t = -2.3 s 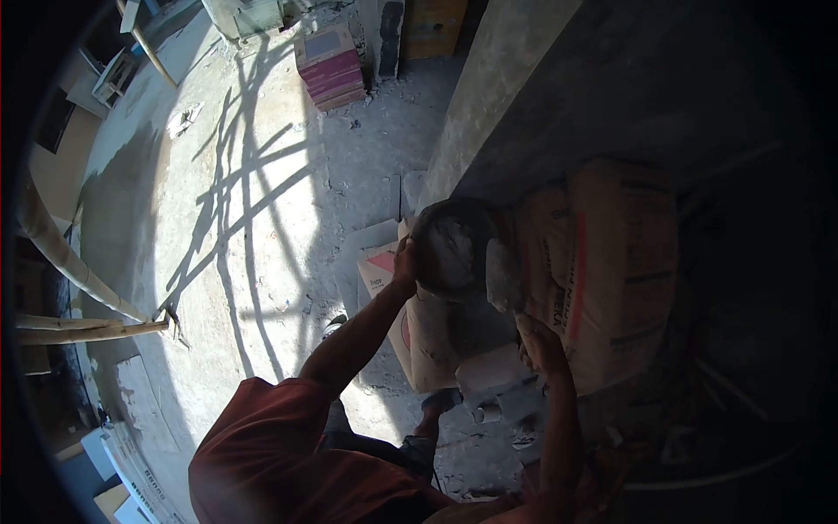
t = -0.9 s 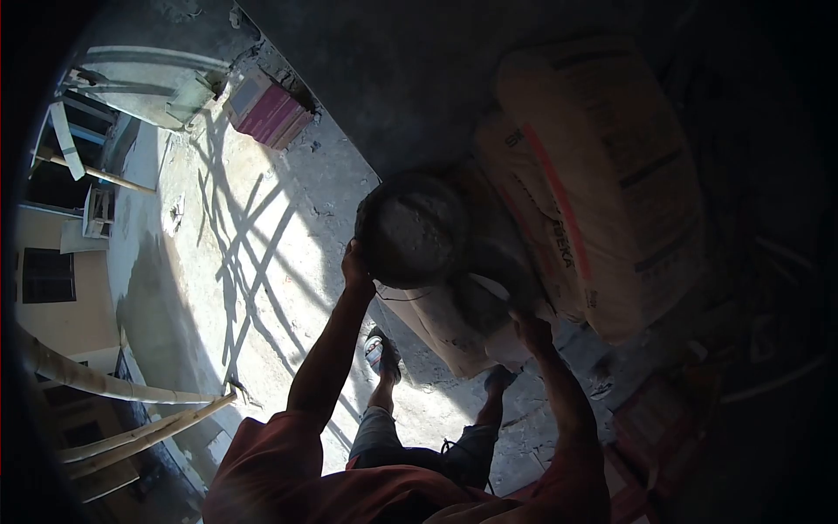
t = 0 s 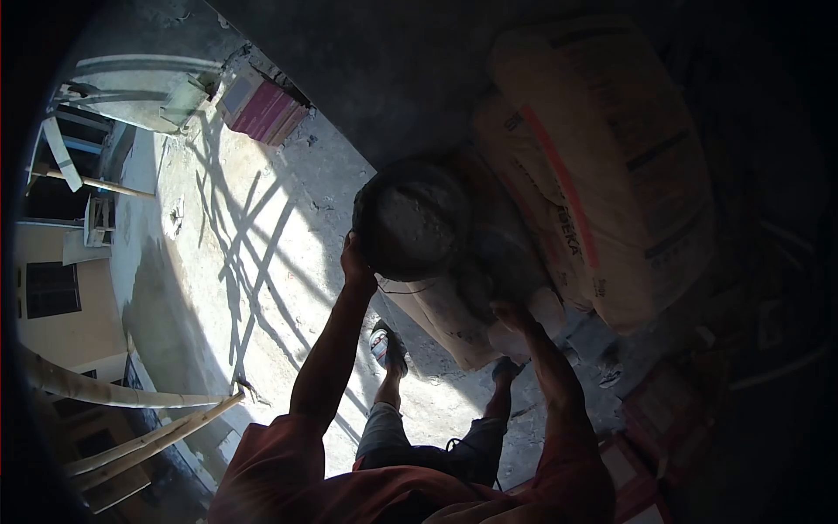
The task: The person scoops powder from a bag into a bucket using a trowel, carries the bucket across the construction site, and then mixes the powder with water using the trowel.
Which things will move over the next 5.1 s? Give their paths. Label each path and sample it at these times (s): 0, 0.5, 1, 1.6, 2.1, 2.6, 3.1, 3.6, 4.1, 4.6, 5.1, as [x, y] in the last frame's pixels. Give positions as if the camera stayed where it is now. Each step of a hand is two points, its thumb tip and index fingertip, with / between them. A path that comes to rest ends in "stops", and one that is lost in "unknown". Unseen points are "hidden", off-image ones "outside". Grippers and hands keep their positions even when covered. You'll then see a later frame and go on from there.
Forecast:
trowel with wooden handle: [483, 293] [496, 294] [455, 241] [485, 231] [493, 259] [514, 252] [486, 297] [488, 300] [512, 277] [420, 226] [519, 272]
right hand: [493, 310]/[491, 302] [516, 316]/[515, 321] [486, 270]/[494, 271] [513, 300]/[516, 269] [505, 291]/[501, 276] [531, 278]/[527, 262] [500, 314]/[498, 299] [504, 316]/[506, 324] [544, 317]/[539, 312] [443, 272]/[441, 249] [535, 312]/[539, 294]

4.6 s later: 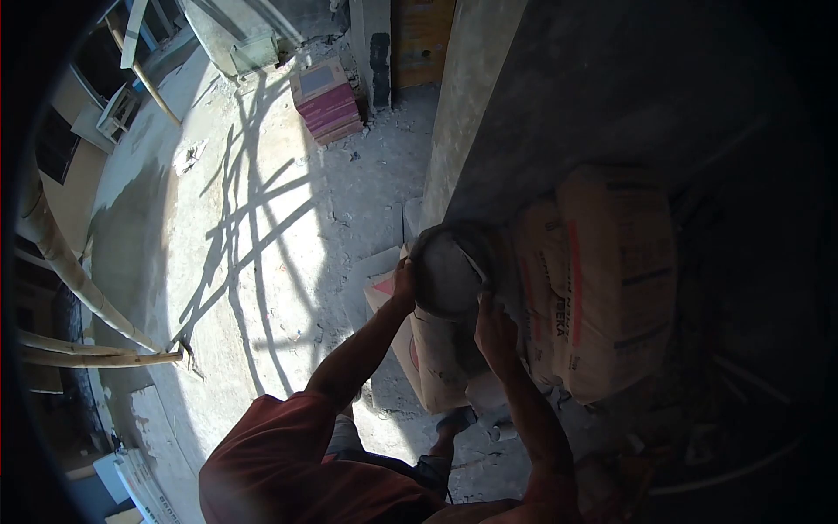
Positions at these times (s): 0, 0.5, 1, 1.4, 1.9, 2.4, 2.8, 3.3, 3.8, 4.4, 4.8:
trowel with wooden handle: [479, 275] [517, 336] [478, 349] [476, 333] [483, 325] [510, 327] [484, 341] [490, 348] [518, 314] [505, 288] [512, 333]
right hand: [482, 314]/[488, 297] [520, 369]/[526, 357] [488, 365]/[488, 355] [480, 353]/[476, 342] [485, 345]/[485, 335] [509, 342]/[513, 331] [493, 359]/[491, 351] [505, 368]/[500, 369] [536, 352]/[532, 356] [514, 344]/[520, 322] [517, 364]/[517, 352]

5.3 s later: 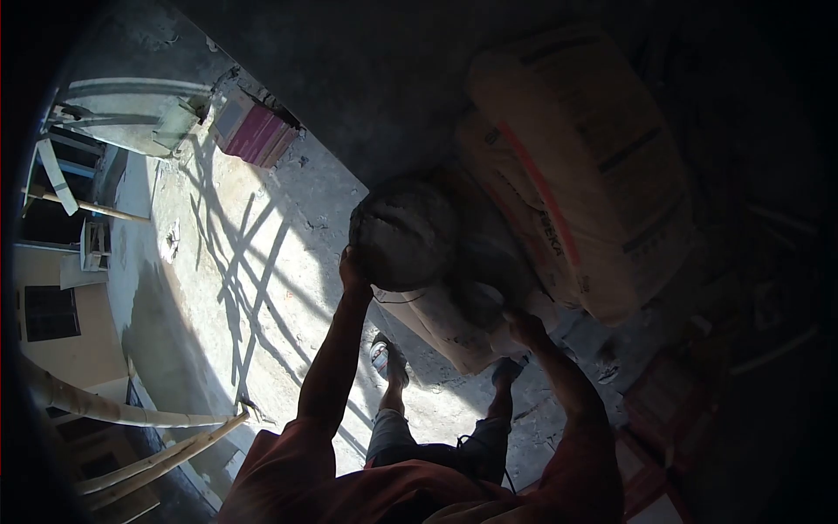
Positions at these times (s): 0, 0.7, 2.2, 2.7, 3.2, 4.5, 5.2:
black bucket with wire handle: [403, 236] [404, 237] [401, 239] [408, 232] [407, 231] [379, 284] [338, 478]
trowel with wooden handle: [495, 301] [501, 286] [494, 295] [427, 256] [394, 242] [398, 275] [340, 473]
left hand: [351, 246]/[359, 239] [351, 247]/[357, 242] [352, 253]/[362, 248] [362, 248]/[376, 243] [363, 245]/[379, 241] [365, 249]/[369, 250] [317, 469]/[321, 475]
right hand: [513, 324]/[506, 312] [521, 307]/[515, 294] [508, 312]/[511, 326] [450, 282]/[459, 285] [421, 277]/[416, 257] [563, 306]/[561, 289] [565, 392]/[570, 384]

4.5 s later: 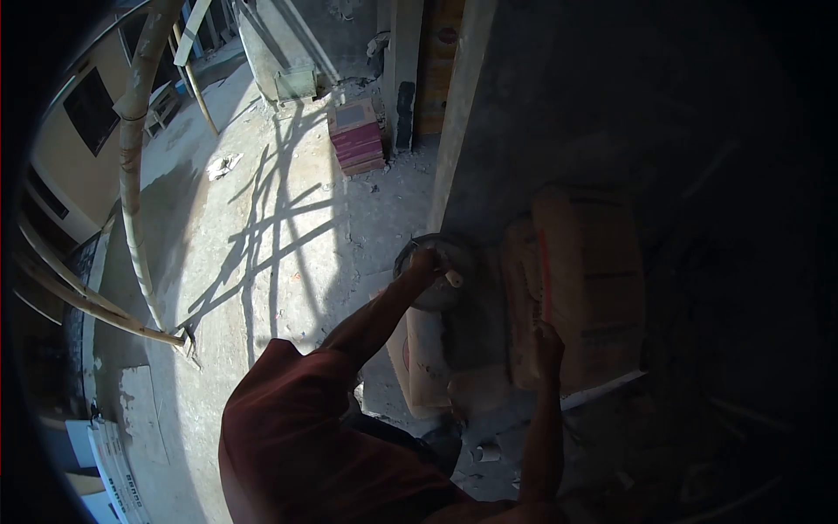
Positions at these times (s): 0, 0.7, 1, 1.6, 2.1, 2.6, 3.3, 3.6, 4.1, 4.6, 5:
black bucket with wire handle: [433, 271] [279, 408] [227, 464] [248, 521] [244, 481] [195, 463] [125, 414] [109, 382] [90, 303] [111, 246] [125, 200]
trowel with wooden handle: [448, 272] [287, 403] [234, 459] [250, 516] [247, 481] [170, 437] [120, 394] [109, 383] [91, 304] [111, 247] [125, 201]
left hand: [439, 246]/[441, 248] [267, 390]/[268, 396] [223, 462]/[227, 465] outside [255, 515]/[256, 508] [205, 481]/[201, 475] [121, 427]/[122, 424] [106, 389]/[106, 387] [84, 310]/[85, 310] [101, 252]/[103, 251] [117, 206]/[117, 205]
right hand: [538, 327]/[538, 322] [505, 426]/[509, 425] [414, 412]/[422, 412] [269, 334]/[276, 332] [131, 334]/[134, 334] [130, 359]/[131, 357] [103, 305]/[106, 306] [112, 283]/[114, 283] [126, 297]/[126, 298] [143, 171]/[145, 171] [154, 177]/[153, 177]

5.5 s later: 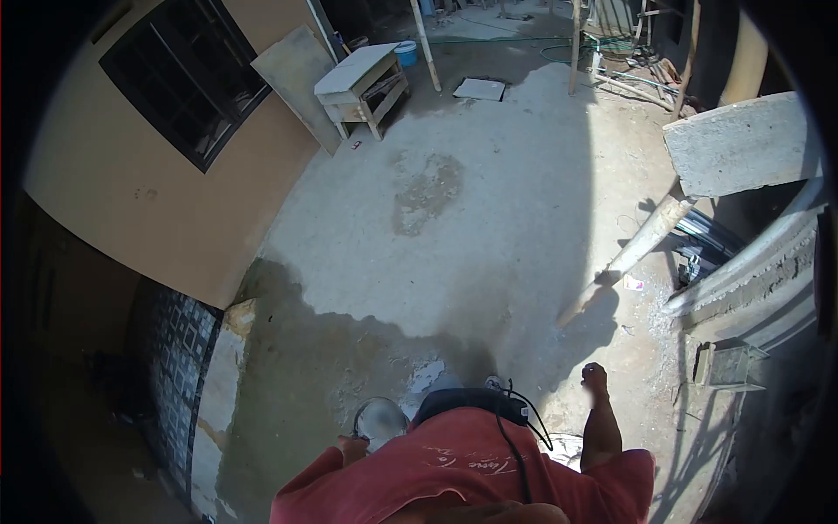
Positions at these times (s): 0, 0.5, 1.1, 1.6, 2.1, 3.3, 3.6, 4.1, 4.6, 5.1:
black bucket with wire handle: [381, 422] [414, 273] [439, 134] [457, 91] [476, 51] [444, 11] [424, 1] [396, 0] [374, 3] [355, 15]
trowel with wooden handle: [374, 422] [413, 276] [440, 136] [461, 91] [477, 51] [442, 11] [424, 1] [397, 2] [375, 0] [358, 7]
left hand: [341, 429]/[351, 431] [382, 282]/[391, 283] [414, 135]/[422, 135] [442, 89]/[447, 92] [462, 50]/[467, 49] [436, 10]/[438, 11] [417, 1]/[420, 2] outside/[392, 1] [368, 2]/[371, 4] [353, 12]/[357, 15]
right hand: [585, 370]/[584, 368] [580, 260]/[580, 264] [562, 84]/[563, 86] [556, 74]/[557, 76] [551, 43]/[551, 44] [459, 3]/[458, 4] outside/[424, 2] [398, 2]/[399, 3] outside/[377, 0] [361, 4]/[362, 5]

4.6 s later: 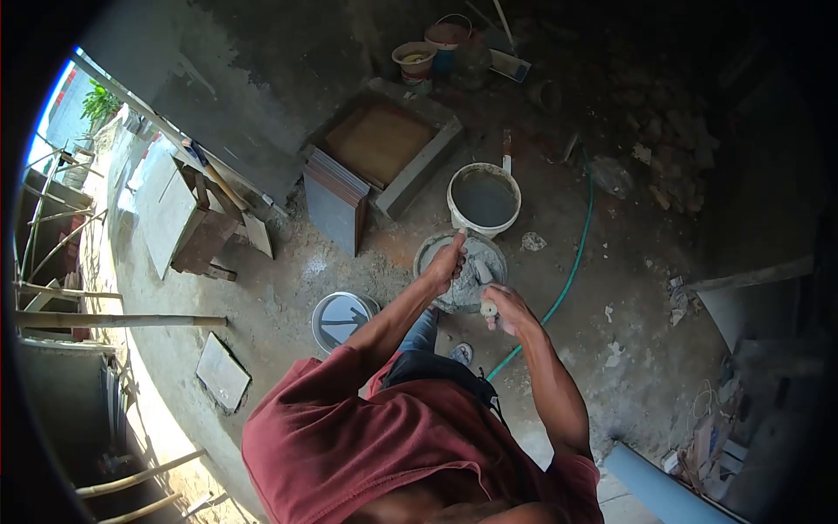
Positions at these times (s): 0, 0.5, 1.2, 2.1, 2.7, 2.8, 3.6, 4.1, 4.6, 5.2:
black bucket with wire handle: [460, 271] [487, 171] [491, 163] [484, 173] [483, 171] [484, 173] [484, 179] [484, 183] stops
trowel with wooden handle: [486, 284] [520, 177] [512, 163] [506, 169] [506, 170] [506, 170] [507, 168] [503, 161] [497, 174] [508, 156]
left hand: [461, 230]/[466, 254] [508, 156]/[507, 180] [498, 165]/[496, 170] [493, 174]/[493, 178] [492, 171]/[493, 173] [492, 174]/[493, 176] [491, 180]/[490, 182] [491, 185]/[489, 190] stops
right hand: [487, 292]/[484, 297] [525, 191]/[522, 198] [525, 177]/[517, 177] [516, 177]/[511, 173] [516, 177]/[512, 173] [516, 176]/[513, 174] [521, 174]/[515, 181] [503, 168]/[500, 175] [492, 179]/[490, 184] [512, 163]/[512, 169]

